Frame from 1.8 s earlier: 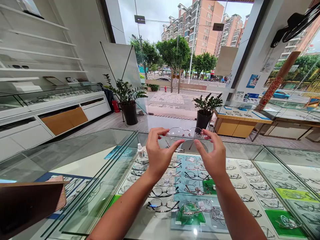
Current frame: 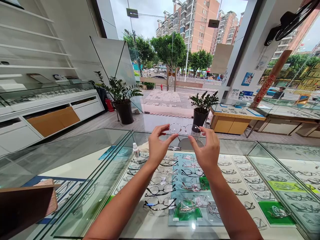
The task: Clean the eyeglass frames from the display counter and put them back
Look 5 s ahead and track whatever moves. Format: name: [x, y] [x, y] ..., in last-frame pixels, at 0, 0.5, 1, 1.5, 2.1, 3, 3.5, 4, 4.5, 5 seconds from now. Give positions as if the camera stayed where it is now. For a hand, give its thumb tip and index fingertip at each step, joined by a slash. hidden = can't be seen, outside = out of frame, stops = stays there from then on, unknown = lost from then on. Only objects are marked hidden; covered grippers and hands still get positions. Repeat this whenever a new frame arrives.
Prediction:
thin rose-gold metal eyeglasses: hidden hidden hidden hidden hidden hidden [183, 129] [179, 145] [176, 147] [175, 147]
left hand: [177, 134]/[170, 125] [176, 135]/[166, 126] [175, 134]/[167, 120] [180, 142]/[178, 126] [180, 145]/[181, 128] [175, 136]/[176, 136] [186, 141]/[184, 141] [173, 145]/[173, 146] [170, 150]/[170, 151] [168, 151]/[169, 152]
right hand: [191, 136]/[198, 128] [200, 131]/[198, 127] [200, 133]/[199, 131] [193, 138]/[190, 137] [186, 144]/[186, 147] [188, 139]/[188, 141] [185, 142]/[180, 137] [197, 138]/[194, 142] [193, 140]/[196, 153] [193, 141]/[196, 153]

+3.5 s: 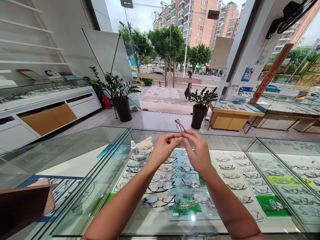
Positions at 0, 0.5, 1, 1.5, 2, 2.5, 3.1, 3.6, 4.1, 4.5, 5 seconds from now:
thin rose-gold metal eyeglasses: [181, 129] [178, 144] [175, 145] [174, 145] [163, 163] stops
black round-rimmed eyeglasses: hidden hidden hidden hidden [166, 145] [174, 130] [183, 135] [178, 155] [165, 213] [168, 219] [150, 202]
left hand: [185, 139]/[183, 138] [171, 142]/[172, 144] [168, 148]/[169, 148] [167, 149]/[168, 149] [169, 148]/[173, 147] [169, 134]/[175, 131] [182, 139]/[179, 136] [179, 159]/[176, 160] [164, 219]/[163, 217] [169, 229]/[167, 227] [149, 212]/[150, 209]
right hand: [184, 139]/[179, 134] [196, 135]/[193, 140] [193, 138]/[196, 151] [192, 139]/[195, 151] [191, 140]/[197, 152] [187, 138]/[190, 146] [186, 141]/[186, 146] [186, 161]/[185, 166] [202, 190]/[196, 175] [182, 223]/[172, 211] [182, 215]/[179, 215]

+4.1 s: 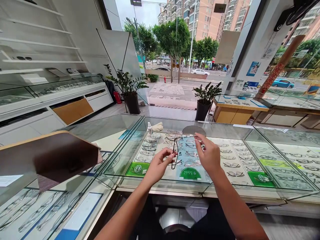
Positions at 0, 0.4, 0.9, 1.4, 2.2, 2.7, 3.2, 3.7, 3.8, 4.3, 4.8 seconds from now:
black round-rimmed eyeglasses: [175, 153] [177, 156] [165, 151] [180, 158] [200, 166] [199, 172] [190, 178] [184, 186] [184, 186] [182, 184] [184, 178]
small white spray bottle: [150, 129] [150, 129] [150, 129] [150, 129] [147, 135] [145, 140] [156, 170] [172, 175] [172, 175] [169, 177] [171, 188]
left hand: [175, 154]/[174, 157] [177, 158]/[176, 161] [166, 152]/[165, 154] [180, 162]/[179, 164] unknown
right hand: [197, 142]/[194, 136] [185, 160]/[179, 154] [185, 161]/[183, 162] [178, 167]/[177, 159] [198, 170]/[197, 168] [196, 176]/[195, 173] [187, 183]/[185, 181] [183, 189]/[178, 186] [182, 190]/[178, 187] [181, 187]/[177, 184] [184, 181]/[178, 180]

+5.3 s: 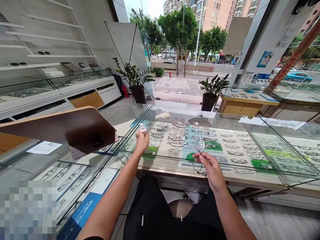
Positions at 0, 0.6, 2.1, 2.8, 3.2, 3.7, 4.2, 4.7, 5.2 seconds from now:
black round-rimmed eyeglasses: [199, 155] [202, 157] [222, 165] [185, 159] [185, 159] [184, 160] [184, 160] [185, 159] [188, 158]
beige cleaning cloth: [163, 115] [163, 115] [164, 117] [181, 152] [183, 151] [183, 151] [181, 149] [185, 151] [185, 154]
left hand: [149, 134]/[146, 131] [144, 136]/[133, 131] [164, 109]/[161, 111] [182, 140]/[180, 144] [184, 147]/[184, 144] [188, 150]/[183, 144] [187, 149]/[185, 150] [187, 152]/[183, 152] [186, 149]/[185, 155]
right hand: [200, 156]/[195, 156] [202, 158]/[198, 158] [224, 167]/[218, 165] [186, 158]/[181, 161] [186, 158]/[181, 162] [183, 159]/[179, 164] [184, 159]/[179, 165] [184, 159]/[180, 164] [187, 158]/[183, 163]

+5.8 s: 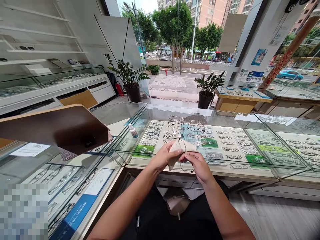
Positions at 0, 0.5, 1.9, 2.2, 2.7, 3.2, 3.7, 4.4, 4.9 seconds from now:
black round-rimmed eyeglasses: [184, 155] [187, 155] [185, 154] [185, 151] [192, 147] [198, 148] [199, 149] [179, 145] [180, 107]
beige cleaning cloth: [180, 151] [181, 150] [183, 160] [182, 160] [180, 156] [159, 123] [153, 126] stops
left hand: [184, 149]/[183, 150] [178, 139]/[181, 146] [184, 148]/[186, 154] [187, 153]/[186, 154] [181, 143]/[179, 151] [160, 112]/[157, 116] [139, 117]/[136, 113] [178, 152]/[177, 135] [173, 115]/[163, 101]
right hand: [184, 154]/[180, 159] [190, 150]/[185, 155] [187, 149]/[188, 150] [187, 148]/[187, 150] [195, 146]/[195, 147] [201, 148]/[199, 148] [202, 149]/[201, 150] [186, 145]/[187, 151] [195, 116]/[203, 102]

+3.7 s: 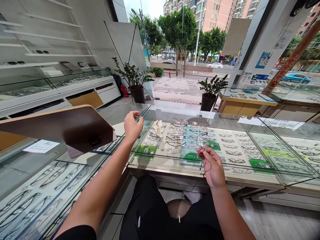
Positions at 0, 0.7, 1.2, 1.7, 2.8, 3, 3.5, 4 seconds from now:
black round-rimmed eyeglasses: [201, 151] [181, 146] [183, 109] [185, 107] [188, 109] [187, 108] [188, 108] [188, 118]
left hand: [142, 118]/[140, 114] [180, 153]/[179, 136] [176, 116]/[167, 104] [180, 112]/[169, 100] [184, 116]/[171, 102] [183, 114]/[171, 101] [182, 114]/[174, 102] [183, 123]/[174, 109]
right hand: [204, 151]/[203, 152] [188, 147]/[189, 153] [198, 118]/[205, 105] [196, 115]/[203, 104] [197, 116]/[203, 104] [197, 116]/[204, 105] [197, 115]/[205, 105] [207, 118]/[204, 116]

